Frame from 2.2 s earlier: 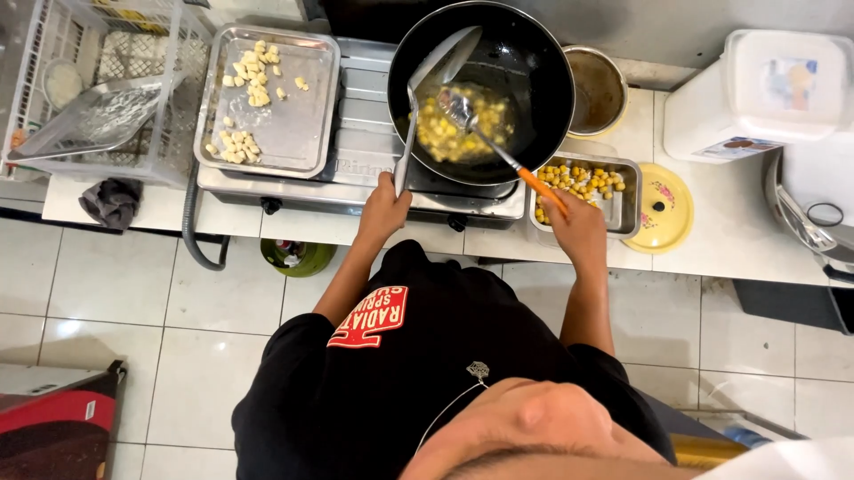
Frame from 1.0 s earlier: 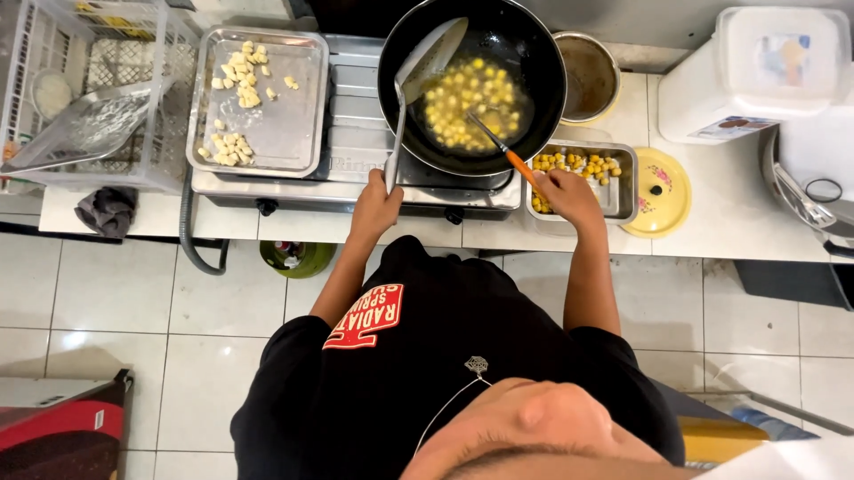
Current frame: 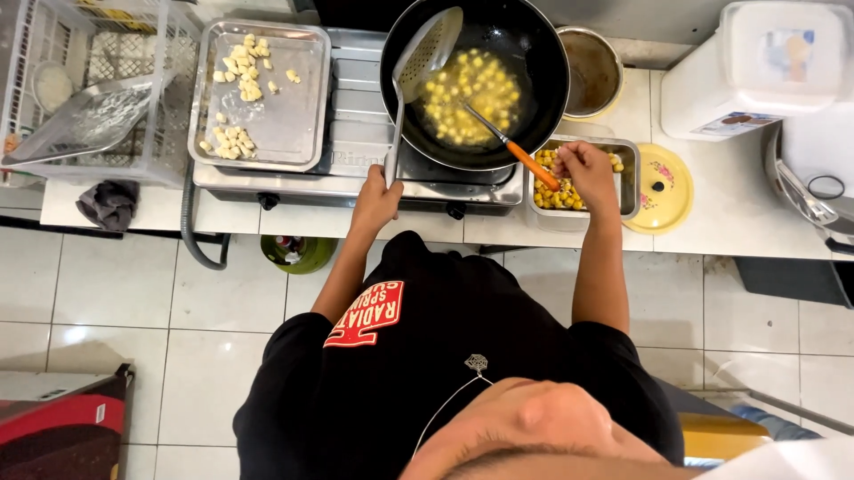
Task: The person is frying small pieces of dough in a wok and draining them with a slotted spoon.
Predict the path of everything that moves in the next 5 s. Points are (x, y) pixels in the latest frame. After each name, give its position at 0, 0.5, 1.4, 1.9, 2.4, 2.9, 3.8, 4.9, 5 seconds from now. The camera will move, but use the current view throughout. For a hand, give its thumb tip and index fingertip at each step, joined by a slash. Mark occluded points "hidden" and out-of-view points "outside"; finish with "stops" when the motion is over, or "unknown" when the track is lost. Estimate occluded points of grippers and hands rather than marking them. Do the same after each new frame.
large steel slotted spoon: (403, 85) (400, 85) (402, 74) (419, 64) (399, 39) (428, 37) (398, 18) (391, 70) (393, 79)
metal spatula with orange handle: (504, 139) (504, 139) (506, 155) (537, 127) (526, 132) (529, 130) (549, 122) (551, 112) (533, 129)
left hand: (398, 184)/(388, 178) (396, 183)/(386, 177) (396, 173)/(392, 169) (407, 158)/(401, 164) (411, 167)/(414, 158) (392, 138)/(413, 150) (390, 123)/(377, 110) (382, 141)/(361, 134) (384, 150)/(363, 142)
right hand: (564, 147)/(560, 153) (557, 169)/(552, 169) (535, 184)/(543, 195) (558, 179)/(569, 182) (557, 188)/(562, 183) (551, 182)/(560, 179) (565, 171)/(578, 173) (575, 152)/(584, 163) (563, 161)/(571, 174)

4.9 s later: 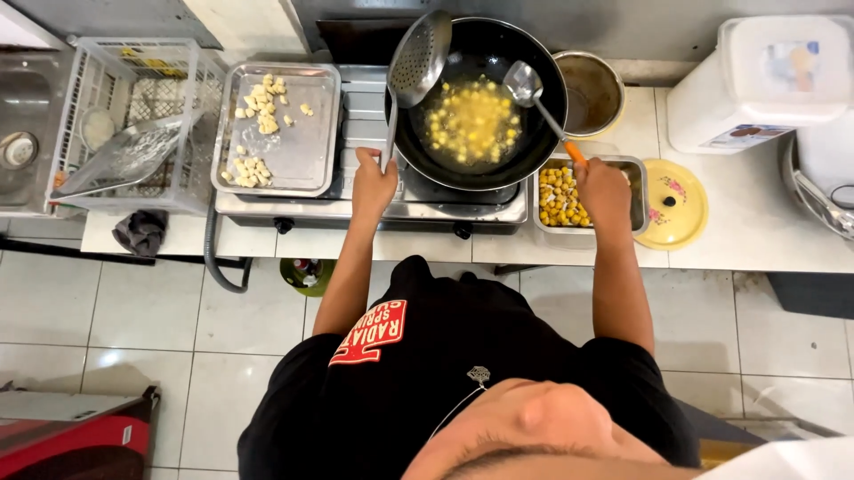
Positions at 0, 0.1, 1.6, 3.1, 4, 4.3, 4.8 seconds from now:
large steel slotted spoon: (399, 93) (401, 101) (419, 112) (406, 114) (409, 103) (404, 111) (421, 113)
metal spatula with orange handle: (554, 124) (537, 140) (503, 172) (563, 133) (542, 143) (557, 132) (499, 174)
left hand: (392, 159)/(373, 153) (394, 166)/(375, 161) (410, 192)/(392, 183) (401, 186)/(383, 179) (404, 184)/(385, 176) (399, 187)/(381, 179) (415, 194)/(397, 183)
right hand: (580, 161)/(590, 171) (569, 170)/(578, 183) (534, 204)/(546, 215) (580, 185)/(591, 187) (566, 196)/(575, 188) (581, 179)/(590, 185) (531, 204)/(543, 216)

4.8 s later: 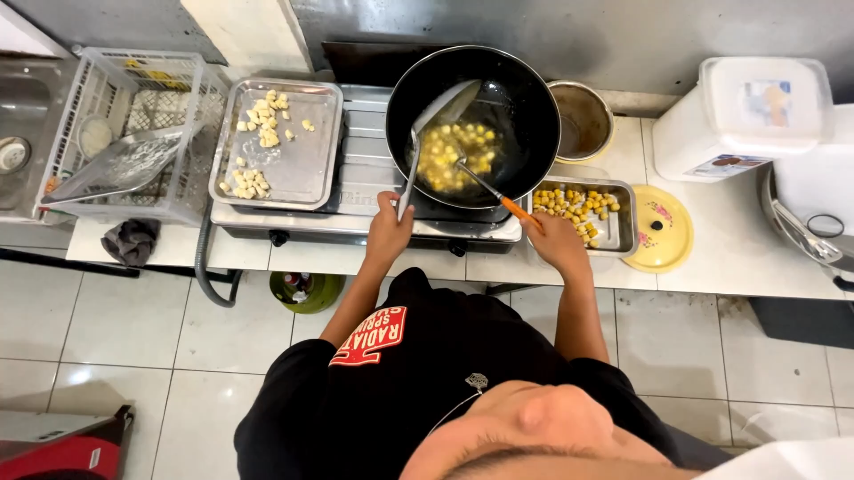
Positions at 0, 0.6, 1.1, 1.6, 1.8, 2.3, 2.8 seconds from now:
metal spatula with orange handle: (492, 191) (553, 146) (491, 190) (534, 150) (552, 148) (492, 190) (552, 141)
right hand: (523, 219)/(534, 232) (569, 196)/(579, 194) (527, 220)/(532, 227) (563, 201)/(570, 199) (573, 197)/(582, 200) (525, 218)/(531, 226) (572, 203)/(582, 204)

